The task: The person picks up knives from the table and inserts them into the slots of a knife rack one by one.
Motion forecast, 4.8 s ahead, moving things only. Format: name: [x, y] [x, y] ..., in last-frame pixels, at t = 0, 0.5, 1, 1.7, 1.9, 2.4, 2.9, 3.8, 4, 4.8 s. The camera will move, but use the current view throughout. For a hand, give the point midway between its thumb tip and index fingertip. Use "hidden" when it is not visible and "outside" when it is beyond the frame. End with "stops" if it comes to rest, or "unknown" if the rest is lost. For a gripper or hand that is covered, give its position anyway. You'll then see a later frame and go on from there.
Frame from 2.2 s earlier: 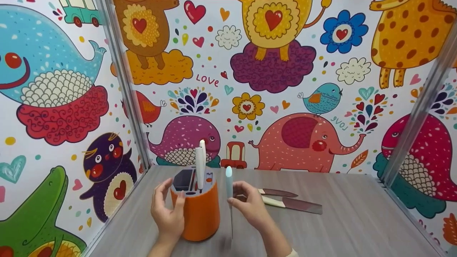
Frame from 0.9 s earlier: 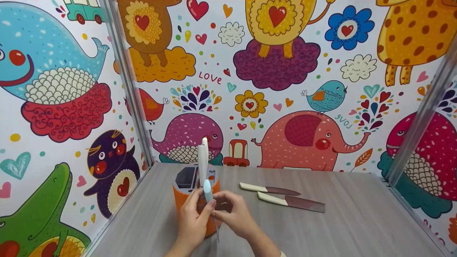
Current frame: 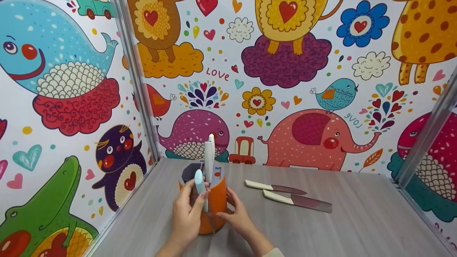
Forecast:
knife with light blue handle: [204, 198] [201, 191] [193, 166] [187, 145] [190, 145] [191, 144] [189, 151] [198, 159] [198, 159] [201, 164]
left hand: [205, 187] [200, 176] [188, 152] [180, 130] [185, 130] [191, 131] [189, 137] [199, 149] [200, 151] [186, 174]

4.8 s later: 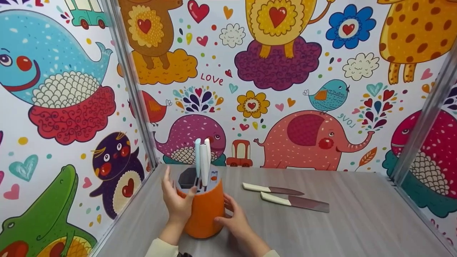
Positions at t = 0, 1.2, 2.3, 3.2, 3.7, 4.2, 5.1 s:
cleaver with cream handle: [294, 202] [294, 202] [294, 207] [271, 193] [259, 194] [239, 199] [210, 212]
left hand: [182, 179] [190, 195] unknown
right hand: [218, 207] [258, 196] [275, 206] [265, 189] [257, 186] [237, 190] [208, 207]

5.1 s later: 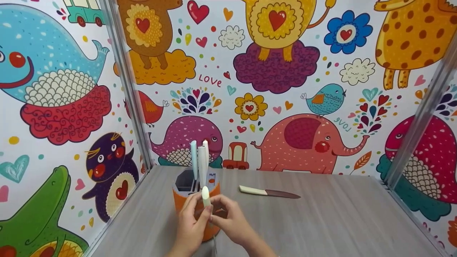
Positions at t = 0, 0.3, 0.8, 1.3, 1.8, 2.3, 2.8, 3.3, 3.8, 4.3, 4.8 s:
cleaver with cream handle: [209, 216] [209, 215] [201, 213] [194, 208] [181, 184] [173, 168] [180, 157] [190, 152] [189, 162] [190, 173] [191, 173]
left hand: [210, 200] [211, 202] [202, 198] [188, 188] [168, 167] [164, 154] [176, 142] [191, 137] [190, 149] [193, 164] [193, 166]
right hand: [205, 210] [206, 209] [218, 200] [216, 204] [215, 205] unknown

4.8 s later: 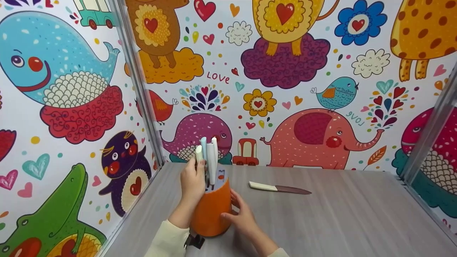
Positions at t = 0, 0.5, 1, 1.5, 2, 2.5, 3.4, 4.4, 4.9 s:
pointed knife with cream handle: [279, 188] [279, 188] [279, 188] [279, 188] [279, 188] [280, 190] [281, 211] [257, 195] [241, 199]
left hand: [202, 163] [196, 175] [196, 191] [198, 192] [197, 192] [198, 192] [197, 191] [193, 189] [190, 188]
right hand: [225, 202] [225, 202] [226, 204] [247, 199] [264, 190] [264, 196] [264, 206] [253, 187] [238, 193]

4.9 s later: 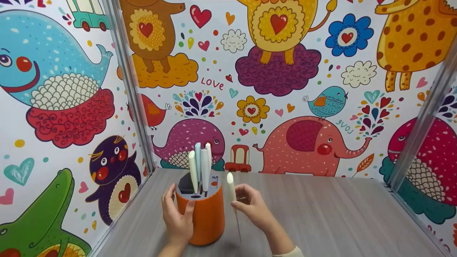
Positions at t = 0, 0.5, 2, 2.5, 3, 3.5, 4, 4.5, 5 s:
pointed knife with cream handle: [234, 205] [218, 216] [208, 214] [205, 212] [200, 209] [189, 196] [186, 189] [189, 180] [189, 179]
left hand: [183, 195] [203, 199] [209, 203] [206, 202] [193, 195] [174, 186] [172, 180] [178, 170] [178, 170]
right hand: [231, 199] [213, 211] [220, 202] [217, 208] stops

